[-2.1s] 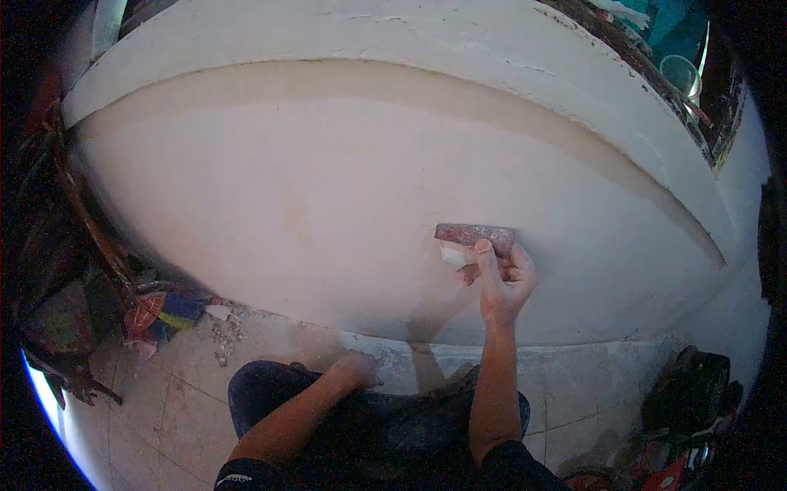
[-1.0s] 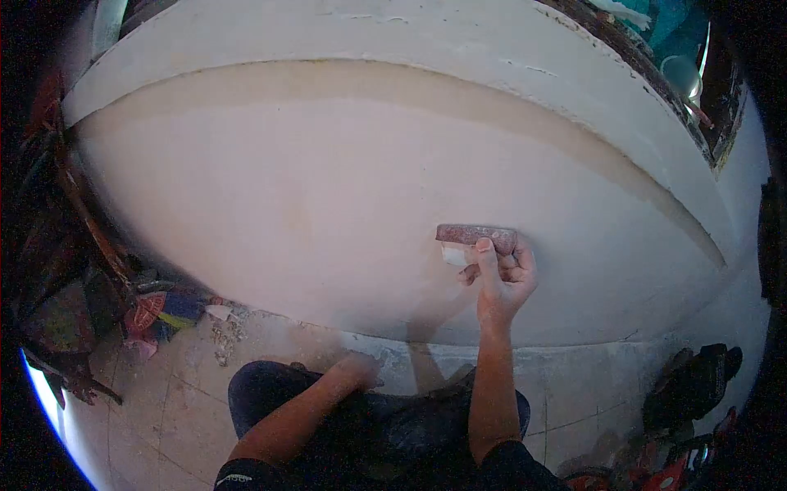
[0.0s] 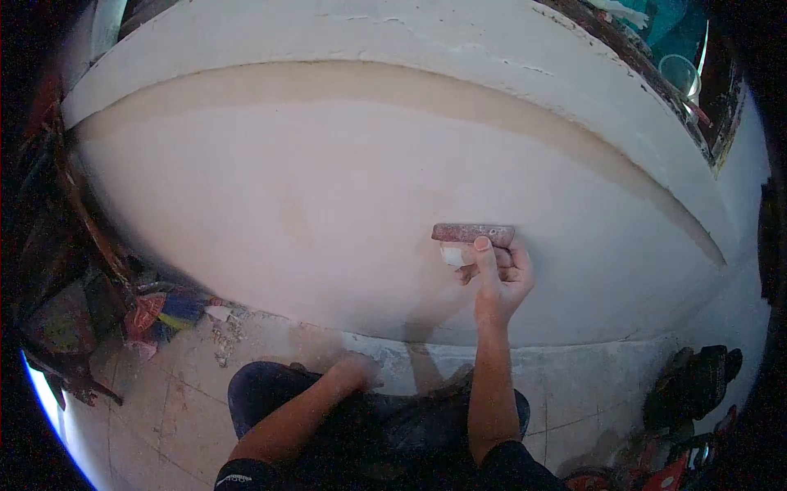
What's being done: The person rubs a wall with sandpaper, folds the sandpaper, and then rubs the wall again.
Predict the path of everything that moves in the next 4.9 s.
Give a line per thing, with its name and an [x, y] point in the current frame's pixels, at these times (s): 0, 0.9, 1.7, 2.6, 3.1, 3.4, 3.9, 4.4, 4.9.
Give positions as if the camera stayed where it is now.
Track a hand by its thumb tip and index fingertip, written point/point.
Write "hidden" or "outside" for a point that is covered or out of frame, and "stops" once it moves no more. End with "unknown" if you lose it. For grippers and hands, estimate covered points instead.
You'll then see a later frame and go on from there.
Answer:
reddish-brown sandpaper: [471, 237] [472, 235] [473, 235] [555, 230] [504, 240] [507, 244] [562, 243] [442, 255] [447, 251]
right hand: [482, 241]/[487, 234] [483, 241]/[488, 234] [485, 236]/[490, 233] [573, 234]/[560, 229] [525, 234]/[515, 235] [521, 239]/[511, 240] [577, 239]/[567, 238] [436, 255]/[438, 259] [456, 245]/[452, 248]

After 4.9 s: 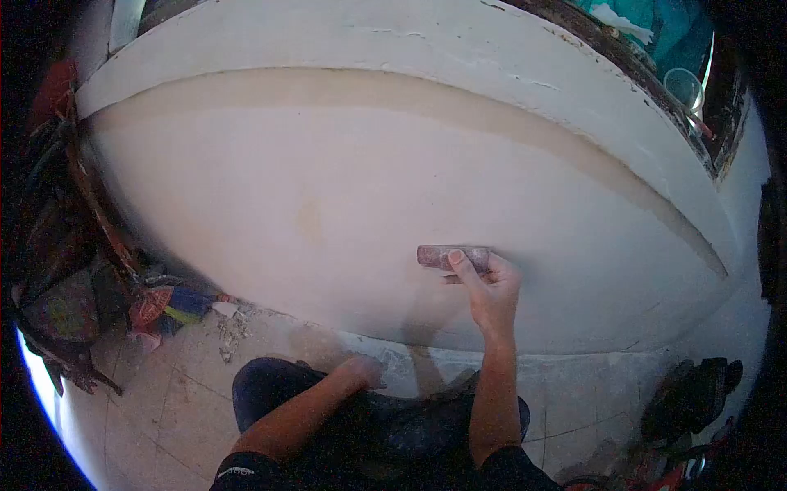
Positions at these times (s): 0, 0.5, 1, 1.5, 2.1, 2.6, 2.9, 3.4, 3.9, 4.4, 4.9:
reddish-brown sandpaper: [453, 258] [494, 248] [529, 247] [532, 246] [535, 252] [495, 254] [439, 266] [479, 253] [525, 250] [500, 251] [435, 262]
left hand: [384, 387]/[378, 371] [386, 387]/[382, 372] [385, 386]/[376, 373] [384, 386]/[378, 370] [387, 385]/[375, 375] [383, 386]/[376, 371] [383, 383]/[380, 371] [392, 381]/[392, 375] stops
right hand: [461, 253]/[457, 255] [504, 244]/[501, 247] [542, 240]/[536, 241] [536, 240]/[530, 240] [546, 243]/[542, 245] [499, 246]/[497, 250] [448, 257]/[447, 261] [482, 248]/[481, 251] [527, 242]/[525, 242] [500, 245]/[496, 248] [436, 257]/[435, 263]

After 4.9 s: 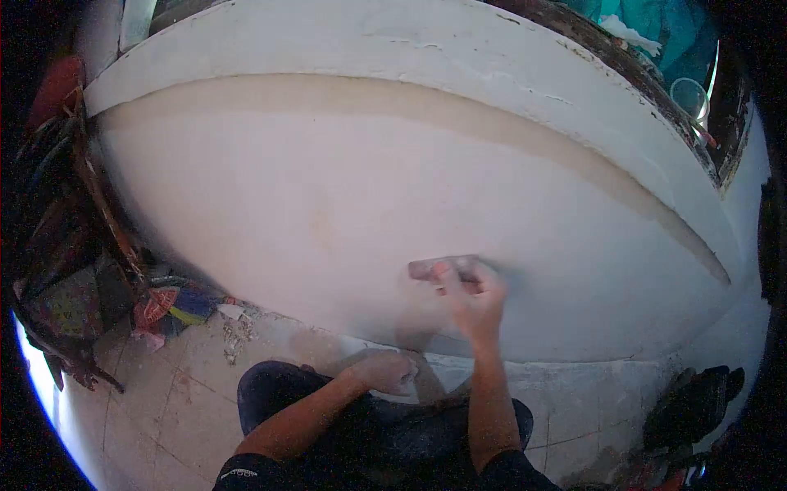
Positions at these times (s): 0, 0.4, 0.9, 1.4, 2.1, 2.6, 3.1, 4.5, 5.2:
reddish-brown sandpaper: [444, 269] [482, 262] [535, 258] [537, 261] [528, 257] [535, 259] [526, 259] [513, 260] [441, 271]
left hand: [404, 387]/[402, 378] [400, 386]/[398, 376] [406, 386]/[401, 376] [409, 379]/[415, 368] [411, 376]/[413, 369] [397, 375]/[408, 371] [402, 372]/[406, 372] [406, 369]/[405, 368] [384, 385]/[384, 377]
right hand: [446, 264]/[444, 270] [487, 259]/[485, 261] [544, 250]/[539, 250] [549, 250]/[541, 251] [539, 251]/[533, 252] [538, 251]/[534, 252] [529, 250]/[525, 253] [517, 254]/[513, 255] [446, 266]/[448, 269]

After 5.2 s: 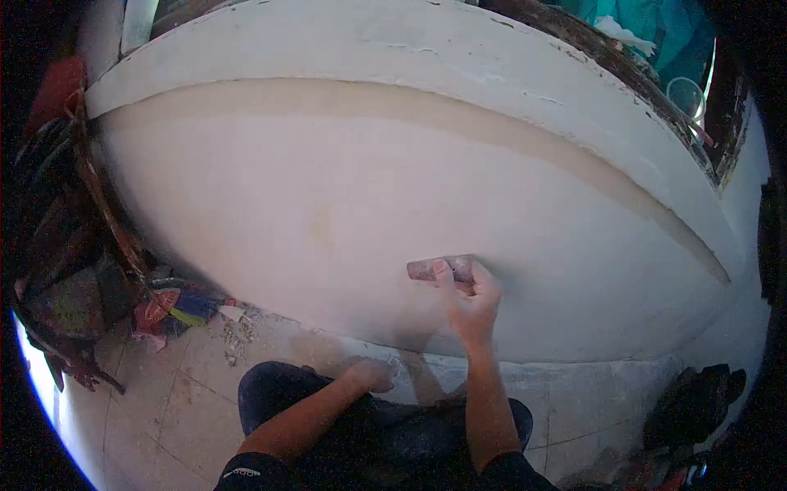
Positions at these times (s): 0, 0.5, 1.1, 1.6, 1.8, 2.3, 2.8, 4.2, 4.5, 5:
reddish-brown sandpaper: [443, 269] [444, 271] [431, 276] [453, 267] [451, 266] [426, 273] [444, 272] [424, 328] stops
left hand: [388, 385]/[388, 377] [386, 388]/[382, 377] [389, 388]/[385, 378] [391, 388]/[388, 377] [387, 385]/[385, 374] [392, 377]/[393, 358] [392, 389]/[387, 378] [416, 327]/[418, 321] stops
right hand: [448, 264]/[450, 267] [451, 263]/[453, 266] [436, 270]/[440, 274] [455, 263]/[456, 267] [454, 262]/[453, 266] [426, 268]/[430, 273] [446, 268]/[450, 270] [437, 334]/[447, 324] [434, 323]/[441, 319] [435, 321]/[440, 319]

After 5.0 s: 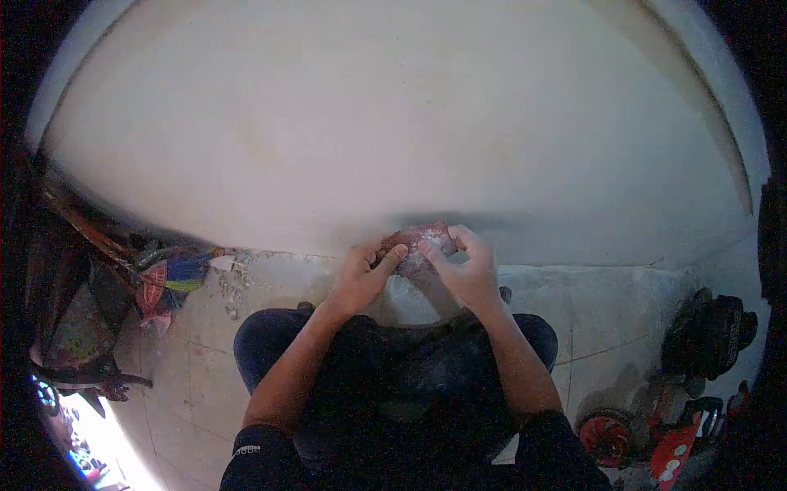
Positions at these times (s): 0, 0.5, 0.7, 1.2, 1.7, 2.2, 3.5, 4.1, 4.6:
right hand: [431, 243]/[438, 238] [434, 242]/[436, 240] [438, 246]/[438, 242] [434, 247]/[433, 238] [430, 255]/[436, 236] [432, 260]/[429, 237] [427, 245]/[429, 253] [436, 245]/[427, 246] [423, 268]/[423, 250]

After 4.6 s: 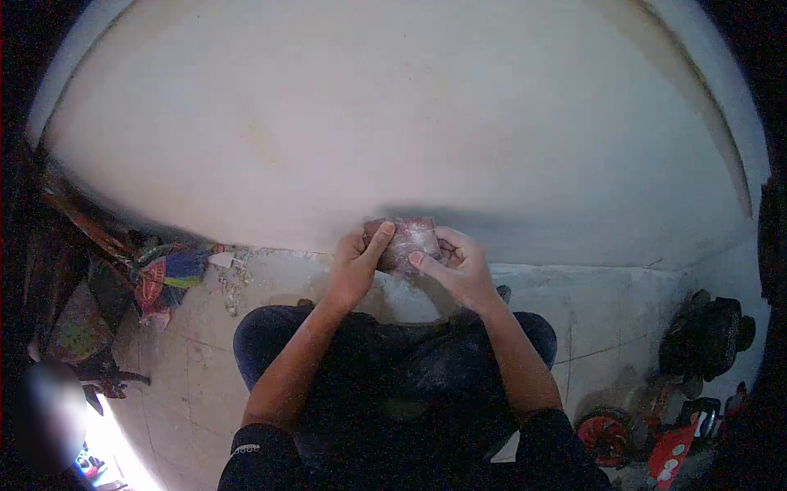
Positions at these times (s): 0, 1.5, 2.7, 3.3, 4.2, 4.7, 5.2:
reddish-brown sandpaper: [402, 244] [552, 154] [548, 165] [517, 171] [548, 158] [532, 158] [562, 162]
left hand: [389, 225]/[398, 232] [392, 311]/[390, 286] [393, 311]/[389, 291] [398, 315]/[387, 294] [400, 308]/[395, 294] [400, 305]/[396, 291] [386, 295]/[412, 272]
right hand: [417, 256]/[417, 239] [571, 159]/[561, 155] [575, 166]/[560, 164] [537, 169]/[527, 169] [573, 158]/[560, 153] [558, 160]/[547, 154] [589, 168]/[573, 159]

